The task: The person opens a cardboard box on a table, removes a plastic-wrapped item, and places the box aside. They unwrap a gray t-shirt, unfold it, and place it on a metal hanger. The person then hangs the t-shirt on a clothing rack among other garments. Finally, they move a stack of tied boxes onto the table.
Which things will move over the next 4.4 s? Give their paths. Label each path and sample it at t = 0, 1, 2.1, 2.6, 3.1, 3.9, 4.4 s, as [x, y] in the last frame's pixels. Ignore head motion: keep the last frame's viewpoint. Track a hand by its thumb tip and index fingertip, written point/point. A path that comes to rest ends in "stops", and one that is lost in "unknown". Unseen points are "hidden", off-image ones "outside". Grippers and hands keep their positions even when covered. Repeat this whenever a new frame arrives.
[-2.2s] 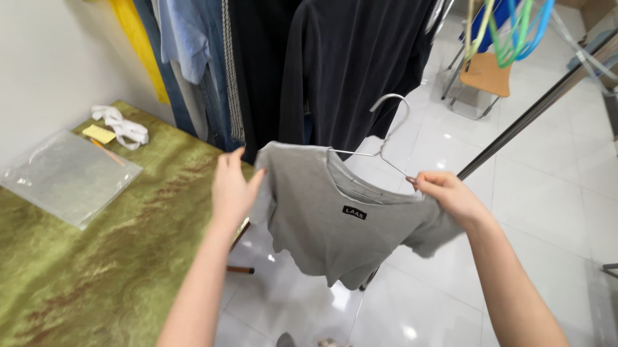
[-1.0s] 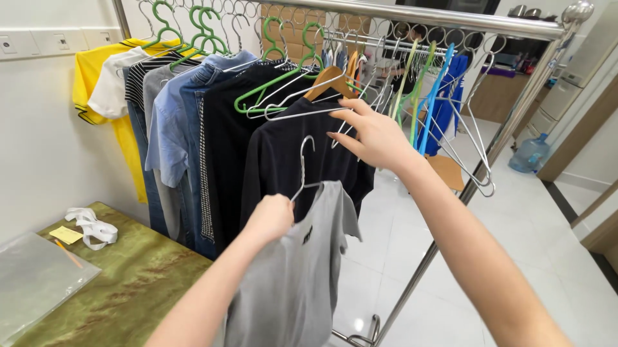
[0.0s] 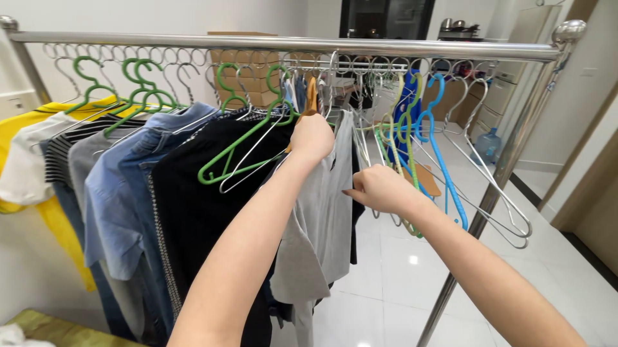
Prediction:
gray t-shirt: [319, 217] [311, 257] outside outside outside hidden hidden
metal wire hanger: [330, 104] [329, 136] hidden hidden hidden hidden hidden
bunch of empty wire hangers: [372, 154] [359, 145] hidden hidden hidden hidden hidden
left hand: [319, 131]/[316, 133] [316, 169]/[311, 167] outside outside unknown
right hand: [350, 195]/[363, 197] [336, 199]/[344, 189] outside outside unknown

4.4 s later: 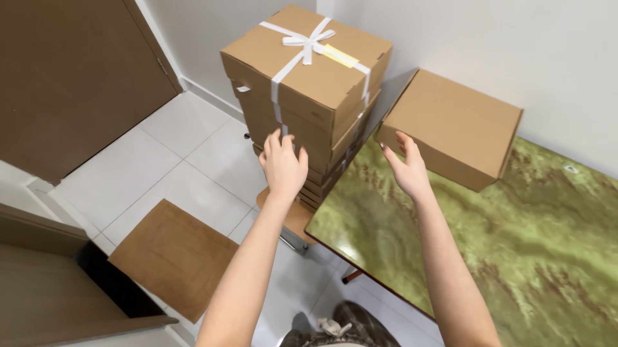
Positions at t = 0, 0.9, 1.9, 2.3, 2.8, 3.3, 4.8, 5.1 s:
flat cardboard gift box: [307, 63] [317, 67] [310, 68] [305, 70] [315, 78] [405, 141] [589, 267] [580, 266]
white ribbon: [309, 42] [309, 42] [301, 37] [299, 40] [312, 52] [416, 123] [598, 255] [584, 258]
yellow paper note: [340, 56] [340, 56] [331, 53] [327, 55] [339, 68] [449, 151] outside outside
left hand: [301, 150]/[293, 141] [258, 33]/[238, 23] [244, 13]/[250, 22] [238, 8]/[246, 19] [242, 12]/[252, 22] [336, 75]/[334, 74] [579, 228]/[534, 211] [598, 243]/[568, 215]
right hand: [383, 148]/[396, 134] [324, 57]/[364, 55] [328, 62]/[351, 65] [323, 69]/[347, 71] [337, 90]/[362, 89] [443, 183]/[472, 182] outside outside

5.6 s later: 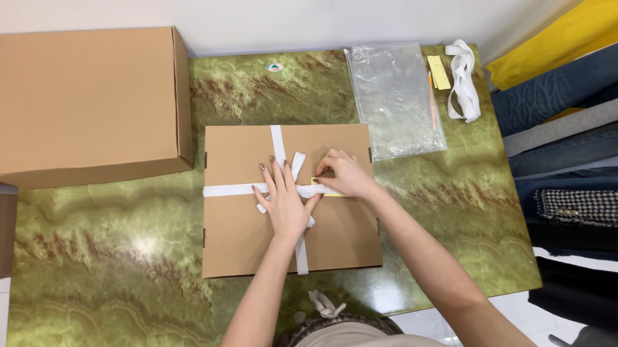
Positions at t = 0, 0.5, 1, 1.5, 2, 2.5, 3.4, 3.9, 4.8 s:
yellow paper note: [330, 187] [326, 184] [446, 116] [446, 78] [448, 65] [439, 77] stops
left hand: [320, 197]/[286, 164] [318, 195]/[287, 162] [336, 169]/[314, 148] [345, 156]/[325, 135] [345, 159]/[326, 140] [317, 179]/[304, 159] [279, 202]/[273, 180] [278, 202]/[273, 180] [284, 205]/[274, 181]
right hand: [320, 181]/[321, 176] [318, 181]/[320, 179] [455, 96]/[455, 99] [455, 58]/[455, 62] [441, 77]/[442, 74] [341, 181]/[341, 163] [290, 203]/[292, 184] [293, 211]/[303, 210] [309, 230]/[318, 245]

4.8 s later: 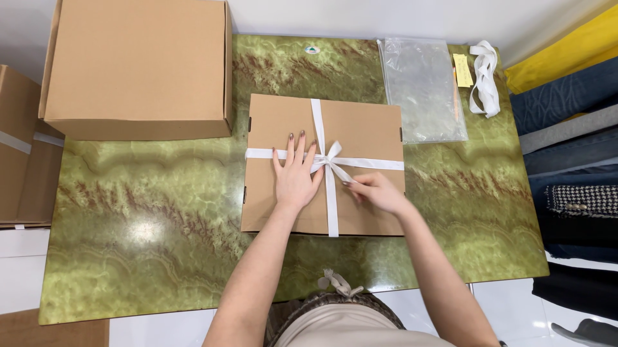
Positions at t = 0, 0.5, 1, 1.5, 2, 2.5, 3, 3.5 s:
left hand: [323, 166]/[315, 143] [327, 172]/[316, 144] [326, 172]/[316, 143] [327, 169]/[317, 143] [323, 165]/[318, 143] [319, 162]/[320, 152] [321, 156]/[318, 155] [317, 155]/[315, 157]
right hand: [348, 187]/[356, 201] [444, 181]/[445, 194] [353, 168]/[352, 145] [365, 106]/[365, 102] [337, 163]/[339, 148] [339, 169]/[343, 170] [325, 182]/[326, 180] [333, 158]/[335, 155]

